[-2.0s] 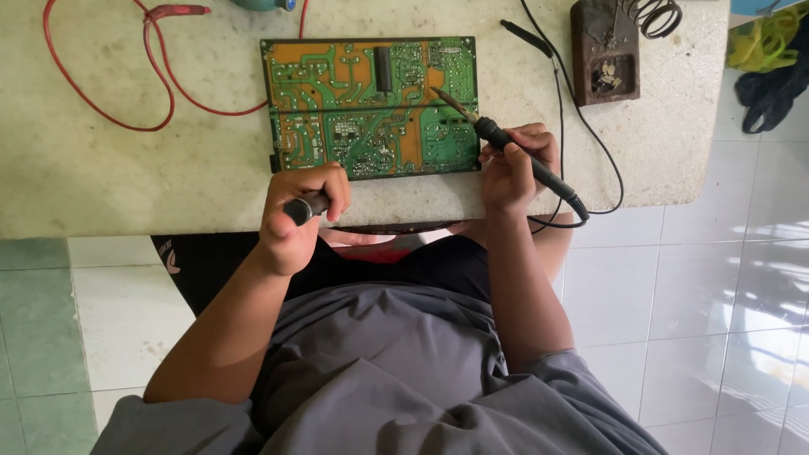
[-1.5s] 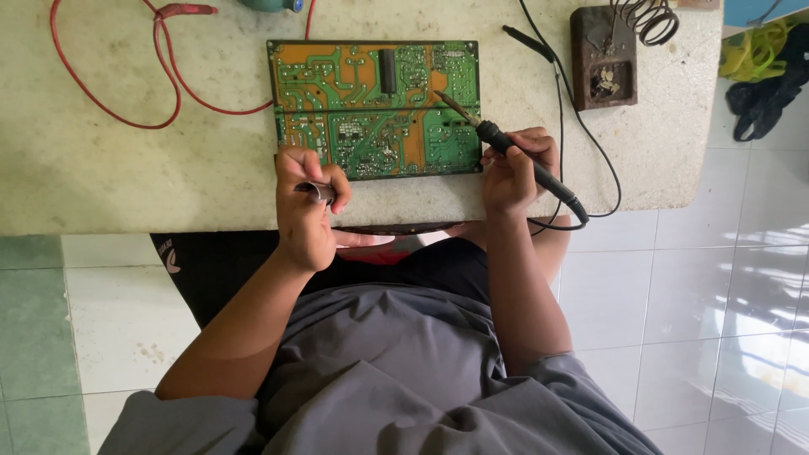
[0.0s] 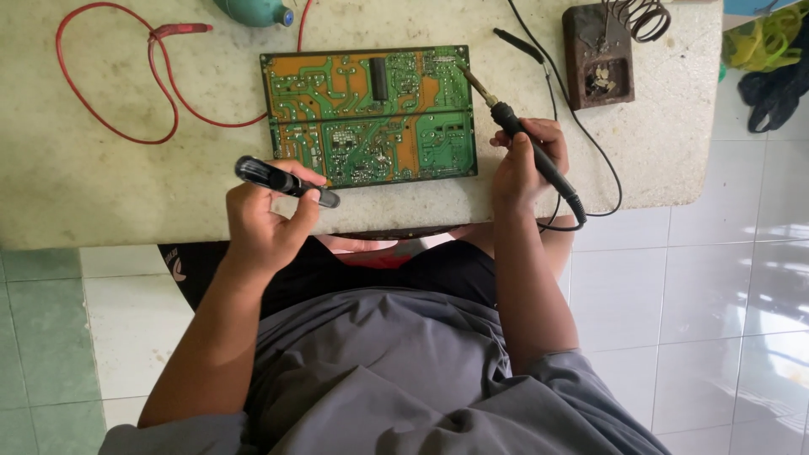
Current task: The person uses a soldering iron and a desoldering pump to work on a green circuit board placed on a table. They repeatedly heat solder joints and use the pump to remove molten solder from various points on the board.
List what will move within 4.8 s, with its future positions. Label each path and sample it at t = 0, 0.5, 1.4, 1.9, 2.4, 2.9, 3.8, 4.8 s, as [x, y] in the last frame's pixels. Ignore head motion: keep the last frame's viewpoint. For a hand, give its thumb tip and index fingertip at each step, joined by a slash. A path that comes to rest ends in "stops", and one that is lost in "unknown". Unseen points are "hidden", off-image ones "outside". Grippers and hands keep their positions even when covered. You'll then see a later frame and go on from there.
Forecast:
black soldering iron: [525, 140] [518, 140] [505, 114] [501, 115] [499, 120] [494, 120] [493, 118] [502, 121]
black and silver desoldering pump: [286, 182] [252, 215] [251, 193] [226, 131] [299, 56] [318, 33] [329, 27] [401, 203]
left hand: [317, 187]/[311, 175] [268, 223]/[261, 203] [268, 190]/[259, 180] [248, 139]/[233, 95] [317, 47]/[316, 48] [349, 39]/[340, 17] [357, 29]/[357, 24] [411, 205]/[404, 219]
right hand: [522, 134]/[524, 128] [521, 134]/[518, 128] [496, 108]/[503, 103] [491, 110]/[500, 111] [490, 111]/[501, 118] [485, 110]/[496, 119] [479, 107]/[492, 117] [496, 113]/[505, 118]

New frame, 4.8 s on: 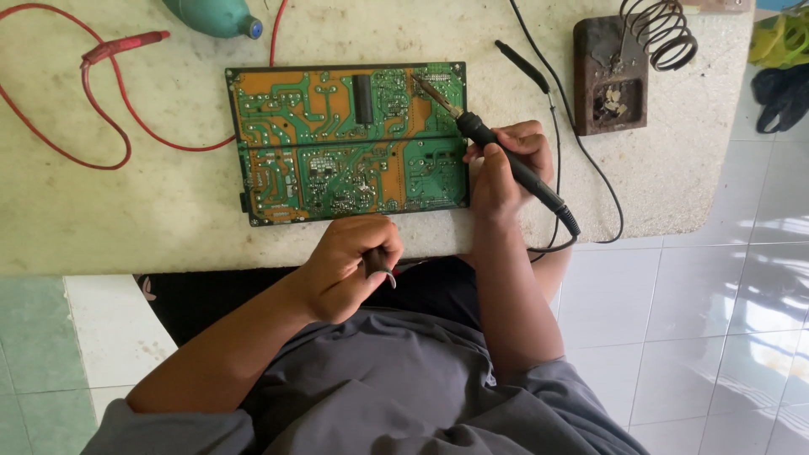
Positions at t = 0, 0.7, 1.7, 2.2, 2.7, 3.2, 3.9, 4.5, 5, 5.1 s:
black soldering iron: [498, 153] [499, 153] [487, 149] [491, 154] [492, 154] [493, 154] [498, 158] [508, 178] stops
black and silver desoldering pump: [378, 265] [343, 239] [313, 220] [286, 214] [300, 222] [330, 237] [266, 224] [280, 151] [297, 145] [300, 145]
left hand: [387, 277]/[383, 276] [371, 246]/[377, 228] [353, 235]/[350, 215] [313, 242]/[322, 240] [318, 231]/[332, 255] [357, 246]/[363, 226] [322, 227]/[312, 205] [311, 144]/[300, 135] [326, 138]/[315, 131] [327, 139]/[316, 130]
right hand: [492, 144]/[502, 149] [492, 144]/[502, 148] [465, 141]/[485, 140] [473, 144]/[492, 145] [476, 145]/[494, 146] [480, 144]/[497, 147] [488, 149]/[504, 148] [490, 163]/[505, 172] [485, 166]/[500, 173] [484, 166]/[499, 174]

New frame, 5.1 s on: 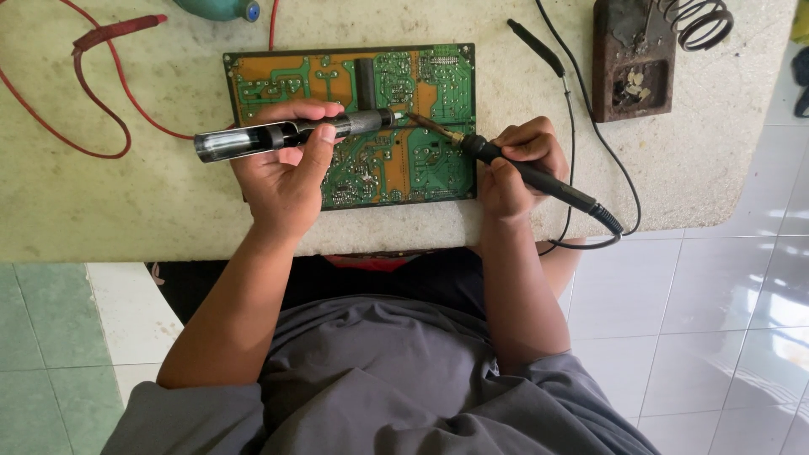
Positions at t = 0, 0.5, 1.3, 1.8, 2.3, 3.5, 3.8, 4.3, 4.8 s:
black soldering iron: [516, 168] [514, 167] [524, 161] [521, 160] [521, 161] [553, 189] [545, 185] [540, 195] [538, 194]
black and silver desoldering pump: [298, 134] [307, 130] [272, 175] [286, 254] [328, 261] [305, 246] [306, 185] [341, 131] [353, 125]
left hand: [327, 128]/[315, 118] [337, 122]/[325, 112] [287, 204]/[307, 198] [233, 305]/[316, 265] [332, 255]/[341, 248] [348, 254]/[334, 225] [343, 185]/[329, 165] [370, 123]/[355, 113] [377, 115]/[363, 105]
right hand: [493, 156]/[509, 163] [493, 155]/[510, 162] [506, 155]/[523, 159] [509, 155]/[526, 159] [509, 154]/[525, 158] [534, 175]/[554, 176] [529, 171]/[546, 175] [520, 172]/[535, 182] [516, 173]/[530, 182]

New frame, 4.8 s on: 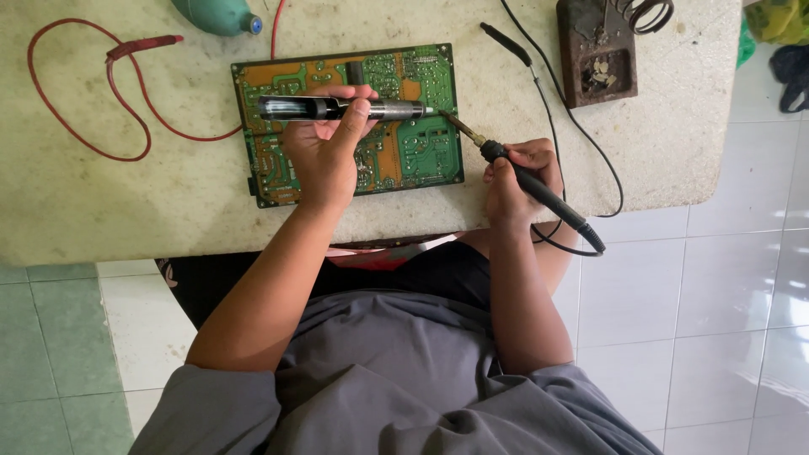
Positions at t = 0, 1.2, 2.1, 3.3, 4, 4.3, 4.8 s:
black soldering iron: [521, 174] [514, 170] [521, 170] [516, 147] stops
black and silver desoldering pump: [344, 110] [354, 103] [307, 215] [294, 208] [328, 89] [349, 81] [343, 77]
left hand: [364, 99]/[352, 92] [376, 100]/[367, 92] [247, 253]/[332, 239] [329, 218]/[327, 201] [356, 89]/[349, 76] [375, 82]/[372, 69] [375, 77]/[374, 65]
right hand: [499, 157]/[513, 164] [494, 150]/[509, 163] [503, 152]/[515, 157] [500, 127]/[510, 136] [491, 130]/[502, 137] stops

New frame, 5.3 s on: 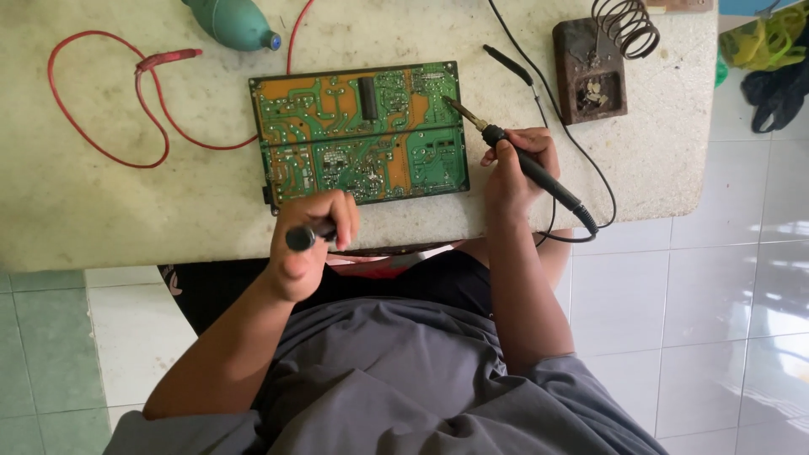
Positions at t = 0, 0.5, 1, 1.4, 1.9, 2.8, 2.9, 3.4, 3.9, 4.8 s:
black soldering iron: [520, 158] [522, 160] [525, 165] [520, 160] [487, 139] [477, 147] [478, 148] [477, 147] [477, 148] [498, 136]
black and silver desoldering pump: [313, 233] [310, 238] [310, 236] [291, 227] [253, 182] [302, 121] [306, 121] [308, 121] [309, 119] hidden
left hand: [300, 265]/[339, 244] [318, 237]/[331, 254] [321, 249]/[315, 240] [311, 245]/[299, 230] [267, 191]/[261, 177] [315, 118]/[305, 109] [317, 119]/[310, 109] [323, 119]/[316, 108] [325, 118]/[319, 106] outside
right hand: [502, 141]/[512, 148] [505, 142]/[514, 149] [512, 146]/[520, 152] [507, 144]/[514, 147] [467, 133]/[478, 129] [452, 140]/[465, 138] [451, 141]/[466, 139] [452, 140]/[466, 139] [452, 140]/[465, 140] [491, 129]/[497, 127]

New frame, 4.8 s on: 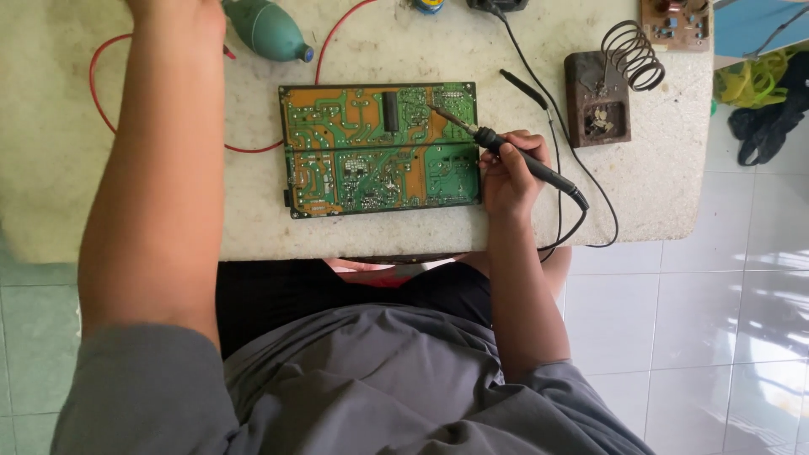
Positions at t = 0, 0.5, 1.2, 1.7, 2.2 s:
blue solder wire spool: [429, 5] [429, 5] outside [407, 43] [303, 175]

